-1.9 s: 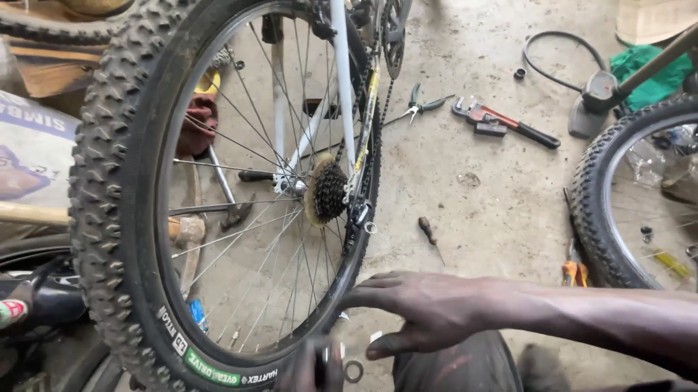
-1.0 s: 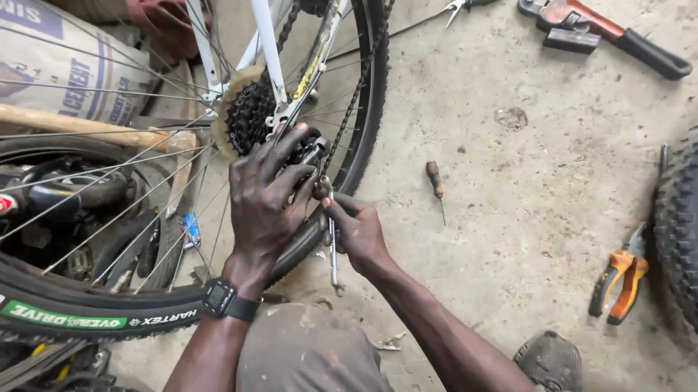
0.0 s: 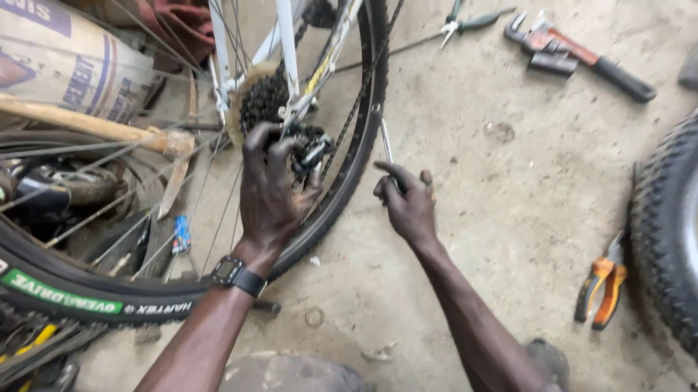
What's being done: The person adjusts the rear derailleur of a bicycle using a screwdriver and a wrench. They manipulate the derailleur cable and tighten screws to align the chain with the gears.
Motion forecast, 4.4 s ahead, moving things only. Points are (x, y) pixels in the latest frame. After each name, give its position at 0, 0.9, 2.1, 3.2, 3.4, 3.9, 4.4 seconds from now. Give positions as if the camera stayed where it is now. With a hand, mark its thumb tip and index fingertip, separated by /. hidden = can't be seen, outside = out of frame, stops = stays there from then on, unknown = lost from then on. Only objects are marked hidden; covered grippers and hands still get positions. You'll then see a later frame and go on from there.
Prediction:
small silver wrench: (388, 152) (328, 249) (322, 199) (327, 202) (320, 243) (341, 213) (361, 184)
black rear derailleur: (311, 156) (303, 178) (312, 175) stops
left hand: (313, 169)/(297, 150) (309, 192)/(270, 165) (312, 191)/(293, 182) (318, 195)/(289, 190) (315, 191)/(284, 184) (319, 195)/(293, 188) (317, 192)/(296, 194)
right hand: (387, 181)/(375, 166) (334, 221)/(324, 215) (315, 208)/(326, 191) (320, 201)/(314, 194) (339, 205)/(323, 206) (326, 195)/(313, 201) (324, 197)/(323, 194)

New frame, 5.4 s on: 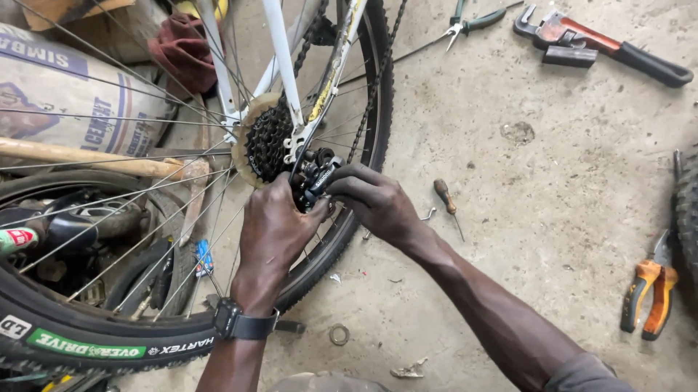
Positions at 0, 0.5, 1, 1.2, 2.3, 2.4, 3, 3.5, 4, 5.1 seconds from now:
black rear derailleur: (318, 177) (315, 179) (314, 187) (316, 193) (305, 195) (304, 197) (300, 198) (314, 197) stops
bicycle rear wheel with green-labelled tyre: (218, 136) (218, 136) (218, 136) (218, 136) (218, 136) (218, 136) (218, 136) (218, 136) (203, 157) (199, 164)
left hand: (317, 201)/(294, 184) (314, 198)/(291, 175) (326, 200)/(327, 211) (323, 204)/(324, 219) (318, 192)/(324, 215) (313, 189)/(321, 218) (309, 195)/(318, 213) (220, 156)/(238, 139) (232, 124)/(229, 111) (221, 194)/(233, 207)
right hand: (333, 193)/(327, 192) (333, 184)/(334, 198) (330, 169)/(338, 193) (327, 170)/(339, 191) (314, 165)/(335, 194) (316, 163)/(334, 194) (316, 170)/(328, 193) stops

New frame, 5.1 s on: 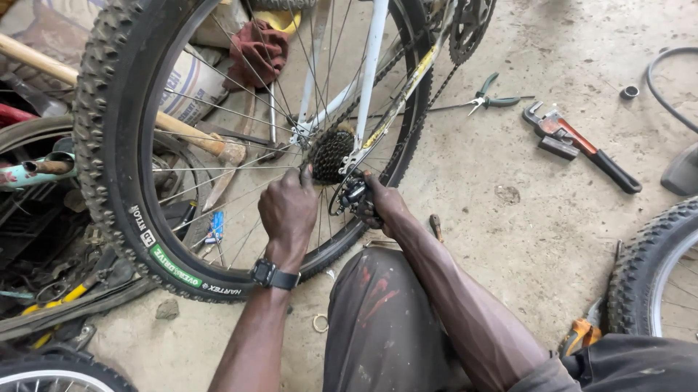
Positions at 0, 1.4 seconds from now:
left hand: (301, 170)/(301, 183) (335, 198)/(336, 196)

